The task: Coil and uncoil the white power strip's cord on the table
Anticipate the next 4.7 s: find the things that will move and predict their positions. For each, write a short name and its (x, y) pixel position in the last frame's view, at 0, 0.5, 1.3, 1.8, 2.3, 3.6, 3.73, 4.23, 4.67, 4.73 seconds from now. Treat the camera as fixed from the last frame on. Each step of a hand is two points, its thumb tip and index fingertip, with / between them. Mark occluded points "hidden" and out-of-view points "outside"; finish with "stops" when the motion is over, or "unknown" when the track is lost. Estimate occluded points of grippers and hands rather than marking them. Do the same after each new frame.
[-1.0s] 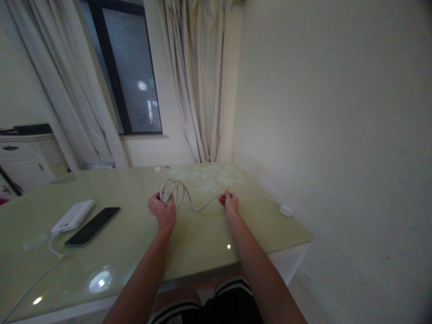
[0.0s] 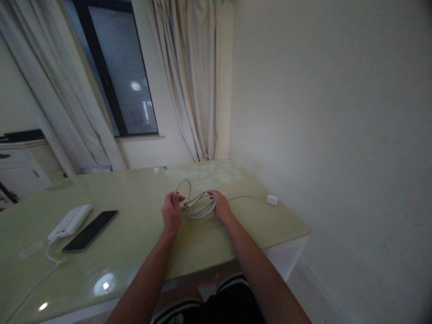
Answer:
white power strip with cord: (181, 203) (182, 202) (191, 205) (203, 194) (198, 209) (203, 225) (204, 229) (199, 230) (213, 240) (226, 251)
left hand: (176, 194)/(179, 194) (172, 194)/(174, 197) (185, 205)/(185, 190) (179, 202)/(176, 193) (194, 200)/(200, 208) (234, 177)/(227, 177) (207, 140)/(204, 147) (164, 160)/(154, 151) (200, 178)/(203, 178) (204, 175)/(207, 174)
right hand: (211, 200)/(205, 193) (213, 200)/(209, 190) (211, 189)/(209, 187) (223, 184)/(221, 183) (218, 172)/(221, 175) (206, 155)/(190, 171) (212, 171)/(190, 193) (218, 150)/(213, 158) (187, 102)/(189, 113) (179, 99)/(181, 109)

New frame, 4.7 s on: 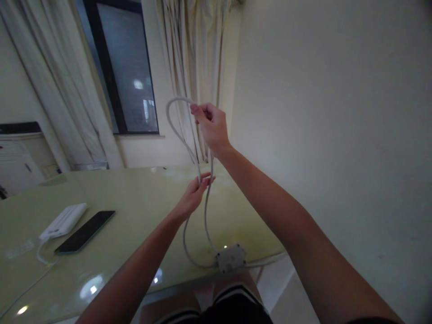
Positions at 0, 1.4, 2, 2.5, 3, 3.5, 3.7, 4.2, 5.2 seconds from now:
white power strip with cord: (230, 259) (213, 255) (190, 254) (88, 160) (46, 149) (167, 172) (190, 182) (158, 172) (160, 179)
left hand: (208, 179)/(211, 178) (199, 187)/(197, 184) (168, 242)/(169, 242) (94, 175)/(97, 171) unknown
right hand: (191, 103)/(190, 112) (286, 182)/(282, 187) (354, 125)/(342, 122) (350, 73)/(342, 71) (308, 99)/(309, 100) (239, 154)/(239, 150) (238, 150)/(242, 143) (252, 151)/(251, 141) (227, 173)/(225, 183)

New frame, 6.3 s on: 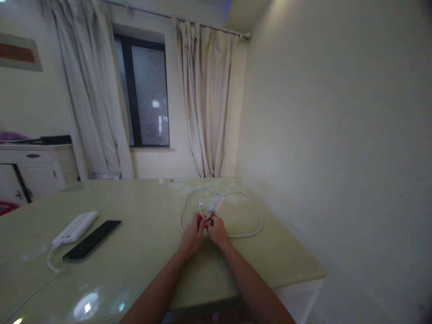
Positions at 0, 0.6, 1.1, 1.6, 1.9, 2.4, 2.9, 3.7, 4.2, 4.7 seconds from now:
white power strip with cord: (216, 204) (215, 202) (213, 212) (208, 210) (195, 218) (202, 233) (205, 226) (310, 234) (328, 192) (248, 175)
left hand: (204, 219)/(205, 220) (202, 218)/(198, 207) (207, 224)/(205, 209) (202, 218)/(204, 208) (190, 210)/(190, 209) (184, 209)/(190, 210) (187, 210)/(193, 217) (110, 179)/(110, 192) unknown
right hand: (203, 219)/(202, 216) (205, 214)/(199, 225) (209, 210)/(205, 231) (204, 215)/(201, 229) (201, 219)/(202, 220) (206, 214)/(208, 212) (198, 222)/(197, 225) (288, 223)/(284, 226) (310, 180)/(310, 185) (248, 166)/(249, 160)

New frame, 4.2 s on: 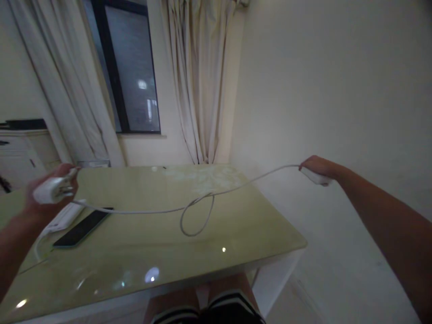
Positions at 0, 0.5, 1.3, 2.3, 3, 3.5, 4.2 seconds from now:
white power strip with cord: (316, 176) (241, 161) (205, 193) (190, 192) (179, 196) (176, 210) (185, 201)
right hand: (300, 165)/(300, 169) (242, 152)/(242, 146) (208, 197)/(211, 186) (198, 208)/(195, 212) (196, 205)/(194, 201) (197, 198)/(193, 201) (203, 198)/(198, 213)

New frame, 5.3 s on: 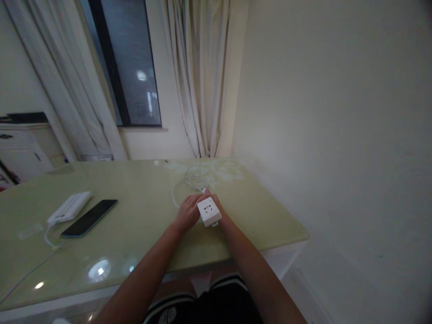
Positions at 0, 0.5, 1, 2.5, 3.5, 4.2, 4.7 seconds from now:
white power strip with cord: (209, 212) (190, 217) (190, 219) (181, 221) (173, 216) (162, 193) (165, 195)
left hand: (205, 206)/(210, 194) (205, 205)/(207, 192) (207, 206)/(206, 190) (200, 198)/(196, 193) (185, 189)/(187, 191) (190, 188)/(196, 193) (189, 189)/(196, 194)
right hand: (204, 190)/(202, 203) (206, 190)/(202, 206) (205, 190)/(202, 206) (200, 193)/(200, 188) (198, 196)/(199, 198) (199, 195)/(199, 191) (200, 195)/(200, 197)

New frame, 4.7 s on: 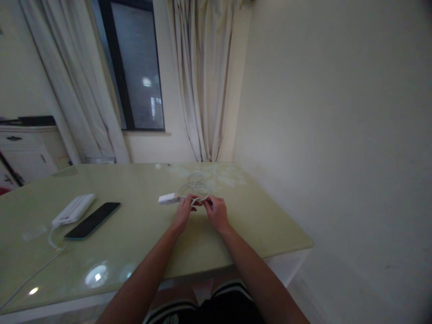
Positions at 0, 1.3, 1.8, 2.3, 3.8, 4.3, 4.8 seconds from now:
white power strip with cord: (168, 199) (131, 190) (88, 171) (119, 177) (212, 196) (195, 190) (223, 221)
left hand: (192, 193)/(199, 199) (159, 176)/(165, 185) (125, 167)/(131, 178) (149, 166)/(154, 170) (199, 200)/(202, 198) (189, 195)/(192, 203) (204, 207)/(205, 210)
right hand: (203, 200)/(202, 202) (216, 195)/(218, 198) (243, 185)/(243, 187) (248, 164)/(244, 166) (201, 206)/(202, 198) (210, 198)/(207, 194) unknown

